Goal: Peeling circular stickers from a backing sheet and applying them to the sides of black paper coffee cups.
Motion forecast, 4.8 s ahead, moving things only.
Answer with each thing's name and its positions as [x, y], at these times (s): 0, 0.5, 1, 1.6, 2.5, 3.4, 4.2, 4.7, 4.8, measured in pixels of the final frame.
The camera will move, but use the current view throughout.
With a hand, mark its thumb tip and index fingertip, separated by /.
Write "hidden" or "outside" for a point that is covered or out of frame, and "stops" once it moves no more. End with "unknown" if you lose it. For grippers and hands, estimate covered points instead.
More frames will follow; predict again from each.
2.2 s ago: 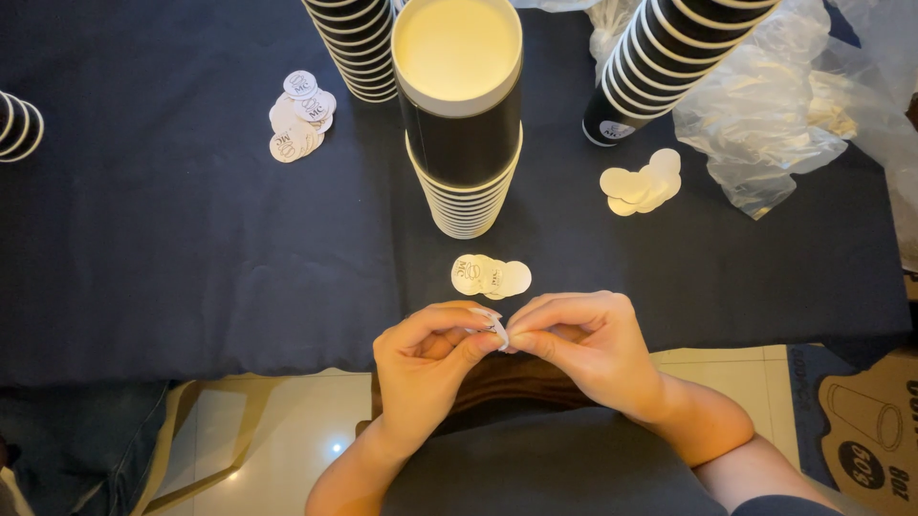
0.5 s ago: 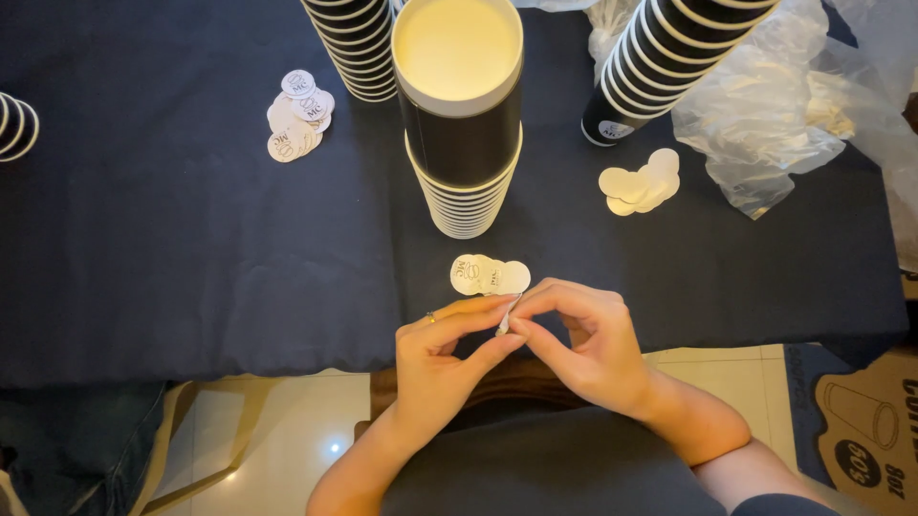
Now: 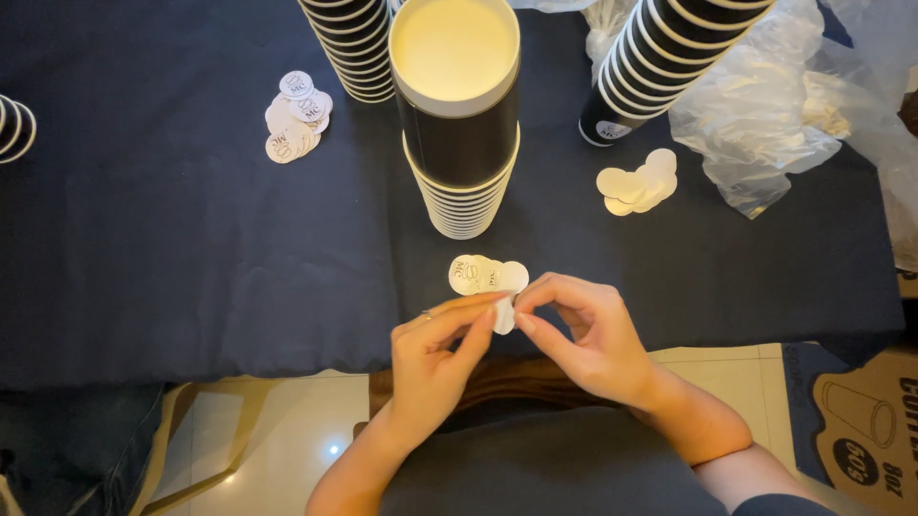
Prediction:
round white MC logo sticker: [503, 314] [458, 287] [525, 279] hidden hidden [643, 276] [558, 351] [527, 338] [524, 337]
round sticker backing paper: [506, 312] [651, 179] hidden hidden hidden hidden hidden hidden hidden
black paper coffee cup: [458, 96] [458, 96] [458, 96] [458, 96] hidden [507, 300] [504, 295] [508, 293] [511, 296]
left hand: [490, 314]/[502, 303] [425, 290]/[444, 283] [509, 320]/[516, 312] [479, 144]/[426, 78] [516, 187]/[392, 78] [499, 345]/[500, 273] [480, 310]/[486, 245] [487, 309]/[477, 242] [488, 313]/[476, 243]
right hand: [520, 317]/[519, 321] [662, 183]/[655, 204] [536, 286]/[544, 249] [354, 121]/outside unknown

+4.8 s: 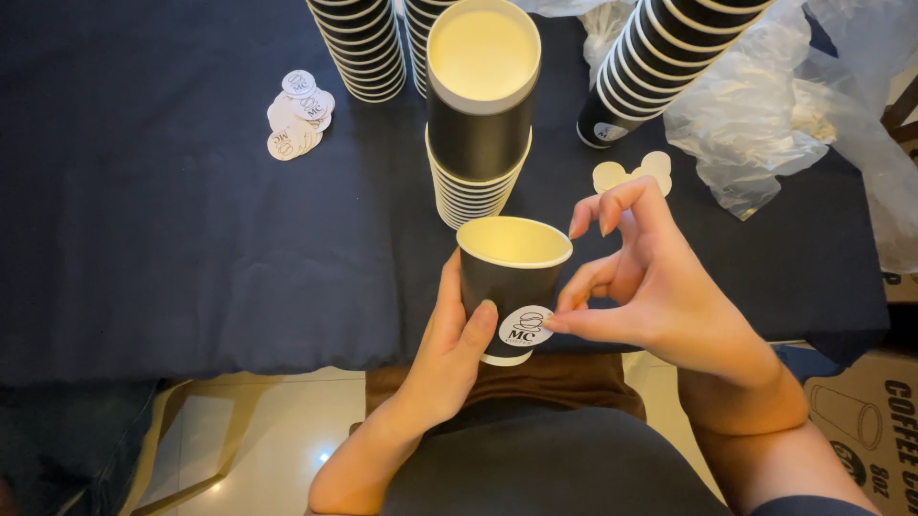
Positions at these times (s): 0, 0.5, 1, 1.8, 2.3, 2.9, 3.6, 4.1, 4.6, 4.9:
round white MC logo sticker: hidden hidden hidden hidden hidden [471, 265] [485, 265] [484, 276] [480, 288] [479, 288]
left hand: [491, 301]/[478, 236] [511, 315]/[483, 241] [498, 305]/[479, 237] [480, 268]/[388, 165] [515, 184]/[419, 73] [509, 176]/[437, 93] [483, 262]/[472, 248] [479, 274]/[477, 260] [499, 300]/[487, 281] [501, 302]/[490, 285]
right hand: [556, 328]/[609, 235] [555, 325]/[608, 233] [544, 312]/[620, 213] unknown

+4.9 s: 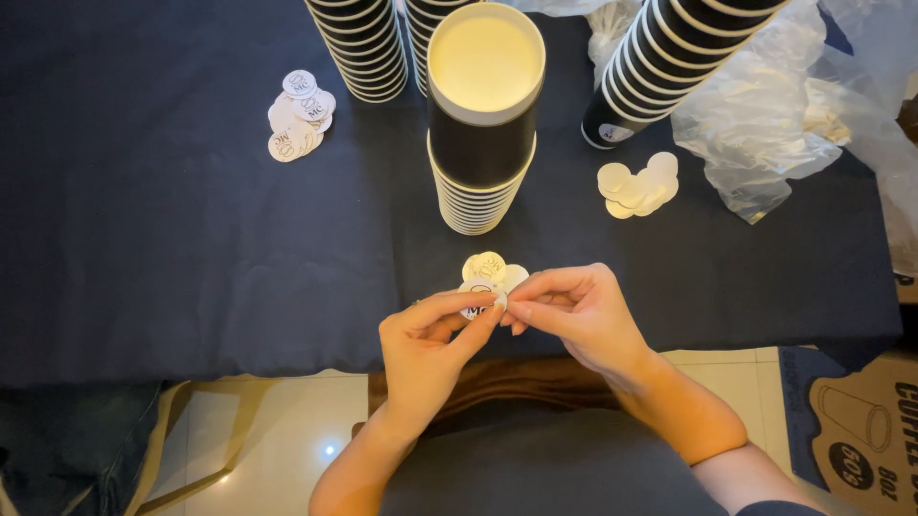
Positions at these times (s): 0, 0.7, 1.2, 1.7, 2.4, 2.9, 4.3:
round white MC logo sticker: [482, 300] [482, 306] [482, 307] [484, 307] [487, 310] [487, 310] [513, 315]
left hand: [504, 315]/[493, 297] [505, 322]/[493, 301] [504, 323]/[494, 303] [503, 325]/[495, 303] [508, 324]/[499, 299] [505, 326]/[498, 301] [506, 323]/[513, 318]
right hand: [510, 310]/[506, 304] [511, 316]/[506, 314] [511, 319]/[507, 319] [512, 320]/[507, 321] [514, 321]/[509, 322] [515, 323]/[507, 322] [518, 323]/[520, 324]

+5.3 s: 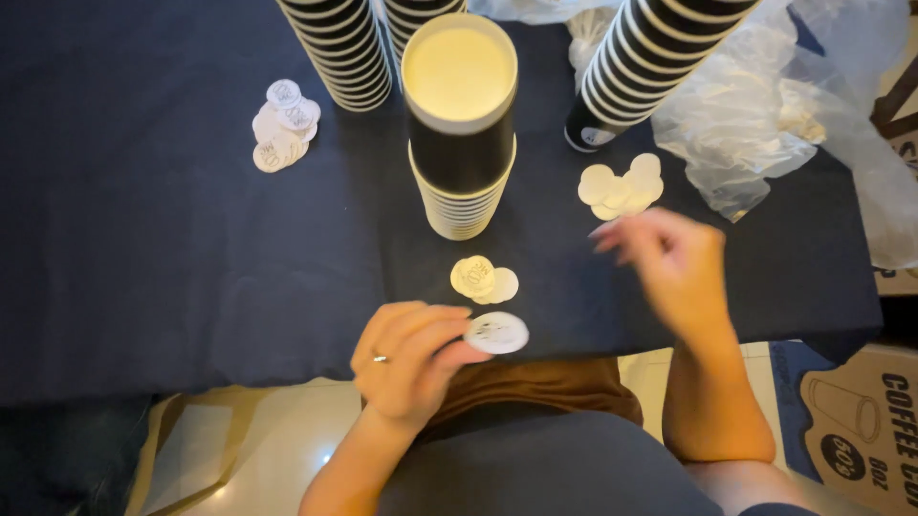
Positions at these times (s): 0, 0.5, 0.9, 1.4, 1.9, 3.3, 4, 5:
round white MC logo sticker: [496, 333] [512, 308] [648, 119] outside hidden [620, 409] [602, 364] [585, 386]
black paper coffee cup: [460, 107] [460, 107] [460, 107] [460, 106] [662, 149] [491, 317] [502, 331] [502, 302]
left hand: [483, 347]/[468, 323] [505, 333]/[495, 314] [486, 250]/[366, 153] [495, 175]/[416, 86] [466, 254]/[363, 139] [510, 330]/[439, 282] [442, 349]/[466, 268] [504, 346]/[469, 265]
right hand: [621, 228]/[603, 249] [530, 312]/[523, 320] [560, 245]/[632, 153] [405, 104]/outside [603, 188]/[786, 112] [612, 410]/[607, 406] [586, 364]/[583, 362] [568, 387]/[562, 375]

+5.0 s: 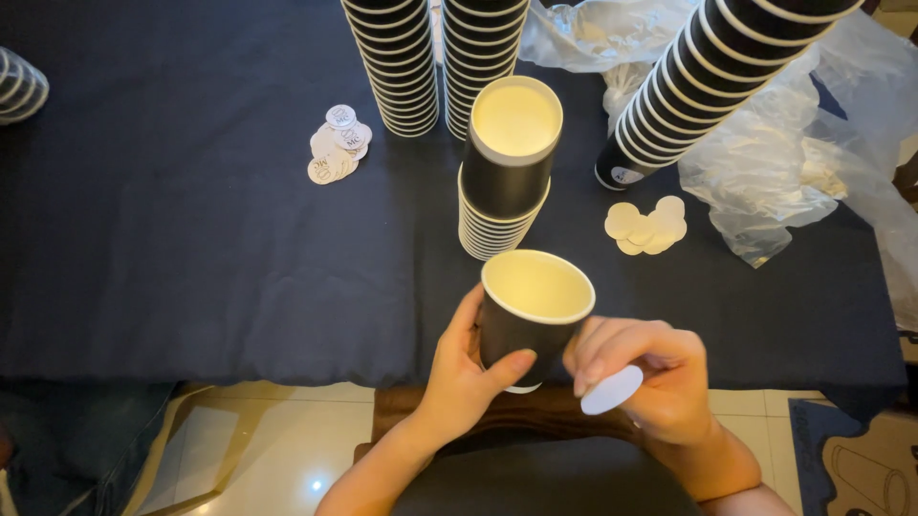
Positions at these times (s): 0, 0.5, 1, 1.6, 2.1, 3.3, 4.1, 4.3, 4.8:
round white MC logo sticker: [612, 390] [548, 351] [529, 347] [520, 342] [517, 334] hidden hidden hidden hidden
black paper coffee cup: [511, 149] [511, 149] [511, 149] [511, 149] [511, 149] [511, 149] [601, 78] [675, 219] [440, 293]
left hand: [532, 355]/[502, 279] [489, 323]/[475, 267] [487, 325]/[481, 271] [504, 333]/[469, 271] [527, 338]/[481, 269] [554, 218]/[460, 119] [546, 213]/[473, 127] [498, 265]/[449, 180] [479, 339]/[442, 265]
right hand: [597, 389]/[590, 379] [574, 349]/[603, 310] [544, 335]/[566, 310] [551, 326]/[535, 338] [534, 326]/[532, 320] [647, 84]/outside [632, 86]/[647, 1] [688, 303]/[669, 286] [507, 305]/[509, 277]

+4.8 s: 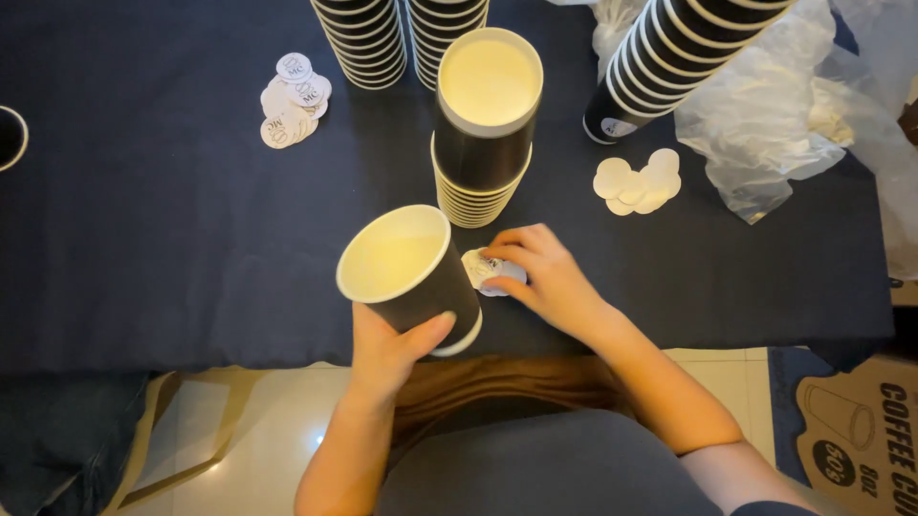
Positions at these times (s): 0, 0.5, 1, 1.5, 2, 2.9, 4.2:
black paper coffee cup: [412, 277] [404, 251] stops
round white MC logo sticker: [496, 267] [508, 265] [532, 258] [502, 288] [495, 305] [498, 316] [504, 317]
left hand: [457, 324]/[414, 244] [457, 285]/[355, 227] [477, 334]/[453, 321] [517, 303]/[503, 275] [516, 324]/[495, 280] [523, 335]/[501, 297] [525, 340]/[510, 299]
right hand: [488, 282]/[489, 252] [497, 268]/[502, 249] [521, 256]/[537, 264] [522, 304]/[527, 303] [522, 317]/[521, 316] [528, 323]/[520, 331] [529, 326]/[525, 337]

